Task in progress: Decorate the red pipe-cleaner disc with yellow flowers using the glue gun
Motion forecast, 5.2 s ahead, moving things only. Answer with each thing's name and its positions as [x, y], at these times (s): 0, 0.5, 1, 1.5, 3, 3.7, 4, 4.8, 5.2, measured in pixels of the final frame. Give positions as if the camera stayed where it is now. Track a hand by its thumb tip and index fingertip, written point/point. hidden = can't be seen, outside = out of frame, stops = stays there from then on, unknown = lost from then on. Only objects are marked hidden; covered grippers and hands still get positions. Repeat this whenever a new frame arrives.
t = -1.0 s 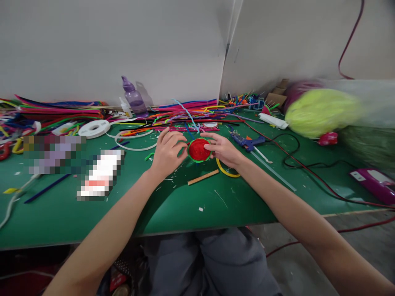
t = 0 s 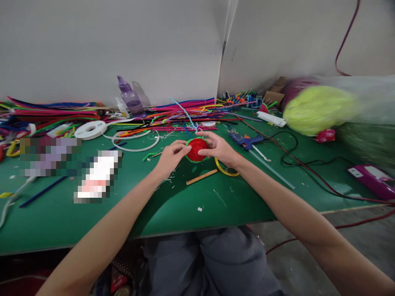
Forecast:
red pipe-cleaner disc with green rim: [197, 150] [196, 149] [195, 149] [193, 149] [196, 149] [193, 142] [192, 142] [196, 135] [192, 136]
left hand: [192, 148]/[190, 155] [193, 149]/[192, 151] [195, 152]/[194, 149] [196, 152]/[192, 149] [190, 144]/[190, 152] [185, 140]/[187, 144] [184, 139]/[185, 143] [190, 147]/[189, 146] [191, 149]/[191, 144]
right hand: [197, 153]/[195, 135] [199, 148]/[196, 134] [198, 150]/[195, 135] [196, 152]/[193, 137] [201, 145]/[198, 133] [198, 153]/[197, 132] [199, 151]/[198, 132] [201, 145]/[201, 128] [199, 146]/[200, 129]

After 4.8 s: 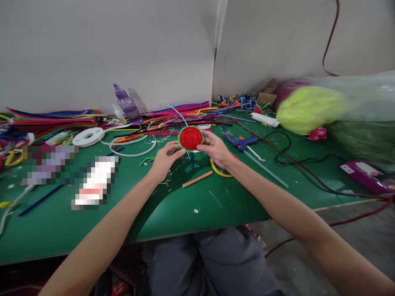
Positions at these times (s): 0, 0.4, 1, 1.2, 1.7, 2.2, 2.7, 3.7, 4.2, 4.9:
red pipe-cleaner disc with green rim: [191, 138] [187, 140] [189, 143] [190, 142] [190, 147] [190, 147] [191, 150] [192, 151] [182, 142] [187, 154]
left hand: [185, 150]/[184, 149] [186, 152]/[187, 147] [186, 154]/[186, 153] [186, 153]/[185, 153] [181, 146]/[183, 148] [183, 148]/[182, 150] [185, 151]/[183, 156] [187, 153]/[183, 157] [175, 144]/[175, 149] [184, 152]/[182, 156]
right hand: [195, 148]/[196, 131] [194, 149]/[194, 133] [195, 150]/[195, 131] [194, 149]/[195, 131] [196, 152]/[194, 131] [197, 149]/[195, 130] [197, 146]/[194, 132] [191, 156]/[192, 131] unknown

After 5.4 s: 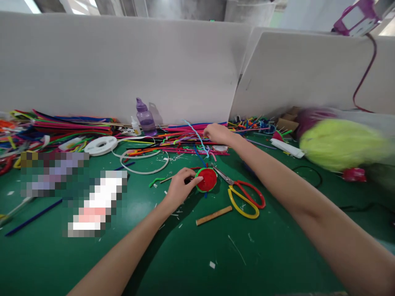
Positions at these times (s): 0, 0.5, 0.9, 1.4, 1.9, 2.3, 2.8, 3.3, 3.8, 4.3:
yellow pipe cleaner: hidden hidden hidden hidden [179, 133] [188, 120] [199, 100] [193, 79] [234, 138] [243, 152]
left hand: [202, 177]/[200, 180] [203, 178]/[199, 182] [203, 178]/[200, 182] [204, 178]/[200, 182] [203, 178]/[200, 182] [203, 178]/[200, 182] [203, 178]/[200, 182] [202, 176]/[199, 183] [196, 171]/[197, 172] [219, 214]/[215, 212]
right hand: [210, 135]/[205, 137] [185, 140]/[181, 139] [186, 142]/[182, 143] [185, 142]/[183, 143] [184, 127]/[184, 127] [191, 116]/[189, 118] [196, 98]/[196, 102] [196, 64]/[188, 73] [213, 122]/[208, 137] [245, 158]/[232, 155]

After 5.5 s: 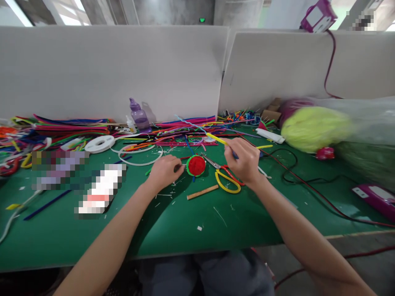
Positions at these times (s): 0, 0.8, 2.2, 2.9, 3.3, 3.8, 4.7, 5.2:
yellow pipe cleaner: [238, 146] [241, 151] [230, 164] [237, 155] [242, 158] [234, 161] [240, 156] [233, 159]
thin wooden stick: hidden [162, 153] [191, 157] [165, 181] [165, 182] [192, 157] [164, 179] [165, 179]
left hand: [181, 164]/[178, 168] [165, 166]/[169, 165] [192, 162]/[197, 160] [207, 187]/[201, 182] [207, 180]/[202, 178] [191, 164]/[188, 163] [202, 173]/[201, 170] [199, 173]/[199, 171]
right hand: [229, 147]/[219, 141] [225, 148]/[217, 137] [202, 167]/[204, 166] [205, 169]/[202, 167] [207, 168]/[204, 167] [206, 170]/[199, 167] [206, 170]/[206, 171] [207, 167]/[205, 170]

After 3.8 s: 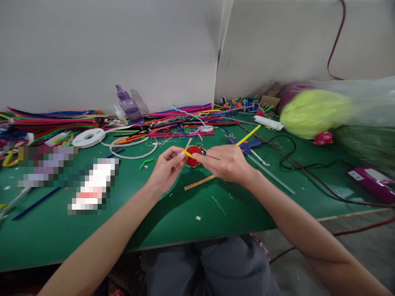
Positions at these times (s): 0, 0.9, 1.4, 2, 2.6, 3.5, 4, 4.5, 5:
yellow pipe cleaner: [231, 150] [237, 144] [230, 147] [235, 141] [227, 151] [233, 145] [235, 149] [232, 149] [240, 153]
thin wooden stick: [186, 147] [157, 172] [157, 172] [158, 172] hidden hidden hidden hidden [189, 156]
left hand: [185, 154]/[182, 154] [198, 164]/[197, 161] [194, 164]/[194, 161] [197, 162]/[198, 159] [201, 174]/[203, 172] [194, 160]/[196, 156] [197, 164]/[200, 160] [193, 158]/[196, 150] [188, 153]/[189, 145]
right hand: [202, 160]/[195, 158] [202, 160]/[202, 161] [203, 157]/[201, 161] [205, 158]/[203, 160] [206, 158]/[205, 160] [206, 157]/[204, 159] [206, 156]/[205, 160] [207, 153]/[200, 148] [206, 153]/[205, 154]

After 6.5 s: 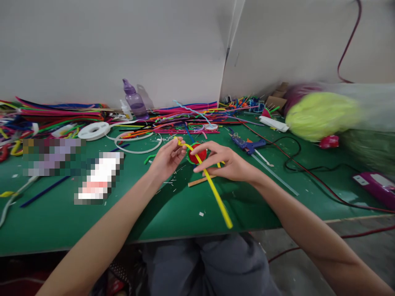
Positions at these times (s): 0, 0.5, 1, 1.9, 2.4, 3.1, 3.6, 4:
yellow pipe cleaner: [206, 173] [219, 146] [212, 173] [213, 179] [215, 180] [215, 180] [215, 180] [217, 177]
left hand: [180, 139]/[181, 139] [182, 141]/[188, 138] [199, 157]/[204, 158] [202, 164]/[210, 156] [202, 164]/[208, 160] [202, 164]/[209, 158] [204, 170]/[210, 156] [205, 168]/[209, 156]
right hand: [204, 169]/[196, 171] [233, 130]/[225, 123] [214, 148]/[204, 150] [213, 152]/[204, 158] [210, 157]/[201, 162] [206, 159]/[200, 164] [207, 160]/[201, 165] [208, 156]/[206, 160]

